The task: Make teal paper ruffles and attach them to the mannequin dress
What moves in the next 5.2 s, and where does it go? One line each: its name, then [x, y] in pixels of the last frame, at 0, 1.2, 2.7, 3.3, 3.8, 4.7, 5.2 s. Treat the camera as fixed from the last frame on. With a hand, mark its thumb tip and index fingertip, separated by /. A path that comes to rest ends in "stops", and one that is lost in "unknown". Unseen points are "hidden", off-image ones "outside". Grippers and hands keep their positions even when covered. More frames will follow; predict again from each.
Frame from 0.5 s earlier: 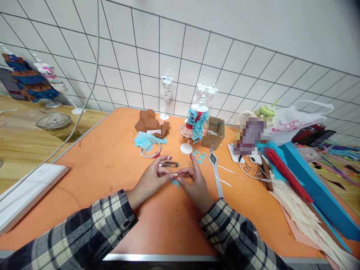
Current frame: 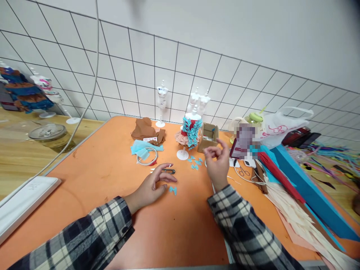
small teal paper ruffle: [173, 191] [173, 191] [173, 184] [175, 179] [174, 182] [170, 180] [170, 180]
left hand: [170, 186]/[171, 167] [168, 175]/[168, 160] [173, 180]/[165, 160] [175, 181]/[167, 162] [175, 181]/[167, 164] [170, 177]/[165, 162] [170, 178]/[166, 162]
right hand: [206, 151]/[215, 140] [220, 137]/[221, 130] [177, 184]/[181, 165] [178, 178]/[187, 163] [179, 179]/[185, 164] [179, 187]/[171, 177] [182, 187]/[169, 181]

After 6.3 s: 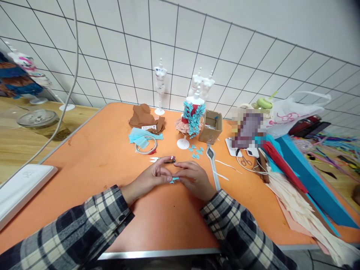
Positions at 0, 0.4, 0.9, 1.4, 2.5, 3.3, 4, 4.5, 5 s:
small teal paper ruffle: [174, 180] [176, 175] [174, 171] [173, 173] [174, 174] [171, 166] [185, 157] [182, 145] [186, 126]
left hand: [173, 177]/[175, 158] [170, 171]/[172, 158] [172, 168]/[166, 155] [173, 169]/[167, 156] [176, 175]/[173, 159] [173, 166]/[165, 151] [185, 138]/[171, 124] [186, 140]/[181, 127] unknown
right hand: [178, 176]/[172, 177] [178, 173]/[176, 173] [178, 173]/[177, 171] [177, 172]/[175, 170] [177, 173]/[176, 166] [175, 170]/[175, 168] [187, 160]/[189, 161] [186, 148]/[186, 148] [189, 129]/[188, 130]

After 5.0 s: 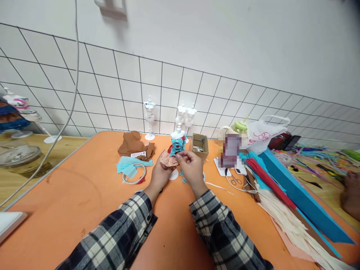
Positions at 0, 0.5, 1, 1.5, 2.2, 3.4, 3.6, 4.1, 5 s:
right hand: [177, 155]/[177, 157] [179, 156]/[178, 157] [179, 156]/[179, 158] [183, 160]/[184, 161] [180, 166]/[176, 156] [190, 182]/[184, 180] [198, 178]/[192, 175] [175, 195]/[173, 190] [176, 195]/[172, 193]

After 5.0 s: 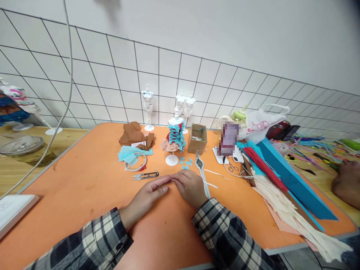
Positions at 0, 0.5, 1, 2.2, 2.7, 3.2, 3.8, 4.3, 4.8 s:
left hand: [169, 187]/[173, 177] [167, 183]/[170, 182] [163, 180]/[167, 180] [167, 185]/[170, 186] [166, 186]/[171, 186] [166, 187]/[171, 188] [168, 187]/[173, 187] [170, 184]/[174, 180] [171, 188]/[172, 187]
right hand: [174, 179]/[170, 178] [170, 181]/[167, 181] [169, 184]/[163, 179] [170, 183]/[167, 184] [169, 184]/[168, 185] [170, 187]/[169, 188] [183, 168]/[183, 169] [200, 136]/[197, 136] [198, 136]/[199, 138]

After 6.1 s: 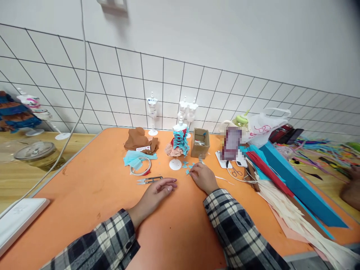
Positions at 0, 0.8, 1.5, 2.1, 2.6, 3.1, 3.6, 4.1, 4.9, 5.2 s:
small teal paper ruffle: [188, 172] [176, 176] [181, 177] [172, 183] stops
left hand: [173, 187]/[176, 181] [174, 188]/[178, 180] [171, 183]/[174, 183] [171, 185]/[171, 187] [171, 186]/[171, 190] [172, 187]/[176, 190] [172, 185]/[175, 188] [172, 186]/[178, 187] [172, 185]/[173, 182] [170, 184]/[171, 185]
right hand: [190, 173]/[189, 174] [180, 179]/[179, 179] [182, 178]/[181, 179] [176, 185]/[175, 185] [176, 186]/[175, 186] [176, 185]/[176, 186] [176, 185]/[175, 177] [176, 185]/[174, 185] [177, 185]/[176, 185] [175, 188]/[176, 180]

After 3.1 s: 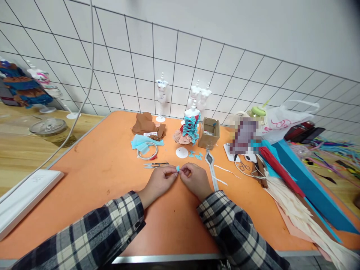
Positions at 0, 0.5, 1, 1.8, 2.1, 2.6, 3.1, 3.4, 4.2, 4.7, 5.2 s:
small teal paper ruffle: [178, 169] [177, 169] [178, 172] [179, 171] [178, 170] [179, 172] [178, 167] [175, 168] [176, 168] [176, 167] [185, 164]
left hand: [178, 173]/[181, 176] [177, 171]/[180, 174] [177, 172]/[183, 174] [178, 171]/[178, 168] [176, 170]/[176, 171] [178, 171]/[177, 174] [177, 167]/[176, 165] [179, 171]/[178, 173] [181, 174]/[180, 174] [181, 173]/[179, 174] [178, 156]/[176, 151]
right hand: [181, 172]/[181, 173] [181, 171]/[180, 164] [181, 172]/[179, 172] [182, 172]/[182, 172] [180, 174]/[182, 167] [182, 171]/[182, 171] [181, 169]/[182, 170] [180, 170]/[181, 171] [181, 169]/[181, 172] [178, 171]/[178, 168] [186, 165]/[186, 164]

